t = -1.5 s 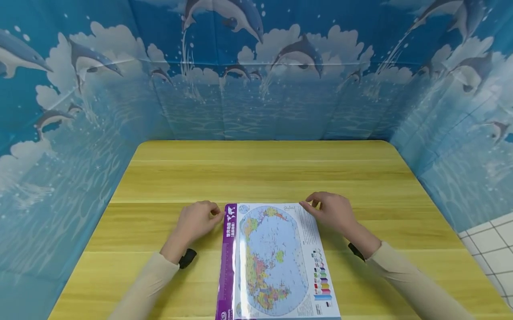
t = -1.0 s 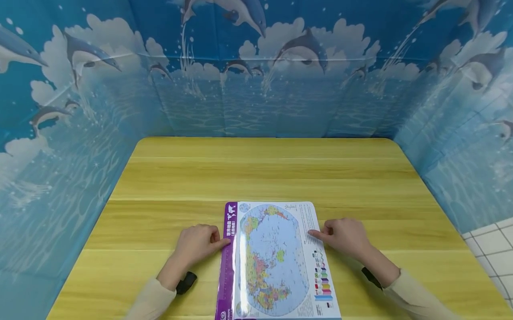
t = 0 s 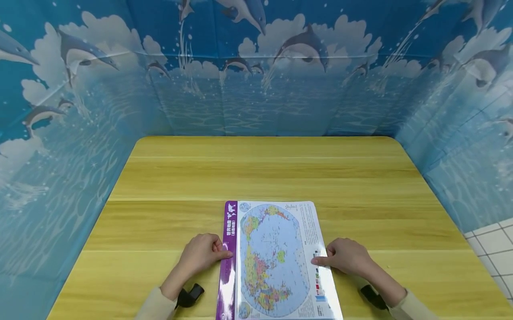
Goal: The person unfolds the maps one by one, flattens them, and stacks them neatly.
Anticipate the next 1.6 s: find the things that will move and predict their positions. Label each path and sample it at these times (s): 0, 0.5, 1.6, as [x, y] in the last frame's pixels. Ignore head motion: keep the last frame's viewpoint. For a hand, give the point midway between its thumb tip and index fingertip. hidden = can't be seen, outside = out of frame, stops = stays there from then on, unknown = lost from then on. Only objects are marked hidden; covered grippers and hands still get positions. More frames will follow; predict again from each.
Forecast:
purple-edged folding world map: [275, 258] [276, 256] [278, 238]
left hand: [234, 254] [232, 251] [237, 231]
right hand: [331, 264] [332, 262] [335, 243]

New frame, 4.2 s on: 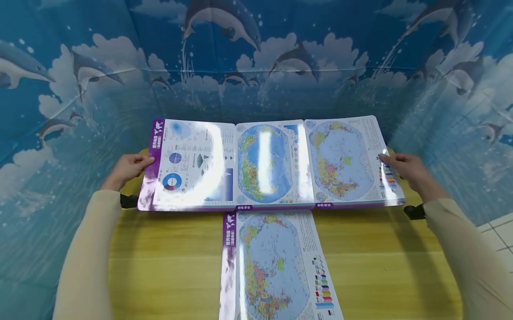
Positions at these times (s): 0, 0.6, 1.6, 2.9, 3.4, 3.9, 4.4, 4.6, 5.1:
purple-edged folding world map: [273, 164] [268, 169] [267, 173] stops
purple-edged folding world map: [277, 267] [277, 267] [277, 267] [277, 267] [277, 267] [273, 257] stops
left hand: [161, 162] [166, 166] [174, 171] [217, 221] [234, 257] [234, 257] [234, 254] stops
right hand: [392, 162] [376, 163] [367, 171] [331, 209] [330, 255] [327, 261] [330, 259] stops

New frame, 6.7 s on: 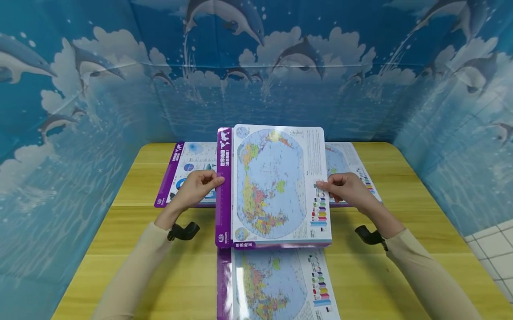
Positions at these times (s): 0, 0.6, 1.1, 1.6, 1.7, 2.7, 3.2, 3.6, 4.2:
purple-edged folding world map: [273, 186] [280, 179] [284, 172] [277, 172] [276, 172] [273, 180] [271, 177] stops
left hand: [227, 185] [213, 177] [183, 165] [165, 162] [162, 162] [165, 176] [170, 174] [174, 171] [175, 171]
right hand: [332, 189] [357, 173] [396, 156] [401, 163] [401, 164] [387, 178] [378, 175] [374, 171] [371, 171]

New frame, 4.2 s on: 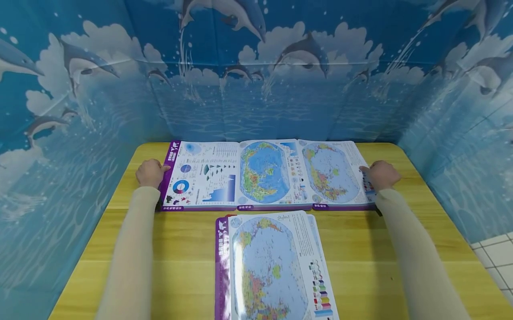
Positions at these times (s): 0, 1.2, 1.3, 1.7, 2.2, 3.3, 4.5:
purple-edged folding world map: [273, 268] [273, 268] [273, 268] [273, 268] [278, 271] [282, 267] [272, 202]
left hand: [173, 171] [211, 238] [217, 248] [227, 264] [235, 271] [237, 269] [224, 204]
right hand: [374, 173] [347, 221] [342, 234] [332, 260] [331, 268] [343, 271] [335, 211]

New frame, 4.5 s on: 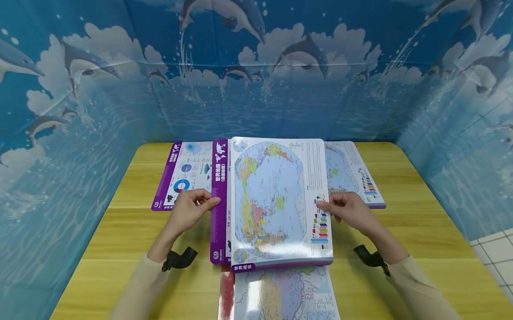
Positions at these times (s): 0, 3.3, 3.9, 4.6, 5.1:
purple-edged folding world map: [273, 202] [279, 179] [275, 175] stops
left hand: [225, 203] [165, 178] [171, 173] stops

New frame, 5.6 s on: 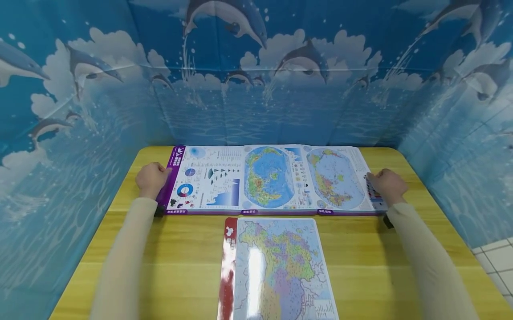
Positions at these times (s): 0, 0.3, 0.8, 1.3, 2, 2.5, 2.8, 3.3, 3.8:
red-edged folding China map: [277, 274] [277, 274] [277, 274] [277, 274] [277, 273] [276, 272] [276, 273] [277, 267] [283, 264]
left hand: [173, 172] [174, 169] [212, 218] [229, 252] [235, 254] [234, 252] [233, 253] [233, 246] [234, 241]
right hand: [380, 180] [369, 179] [346, 215] [334, 250] [329, 259] [331, 261] [332, 262] [337, 257] [351, 250]

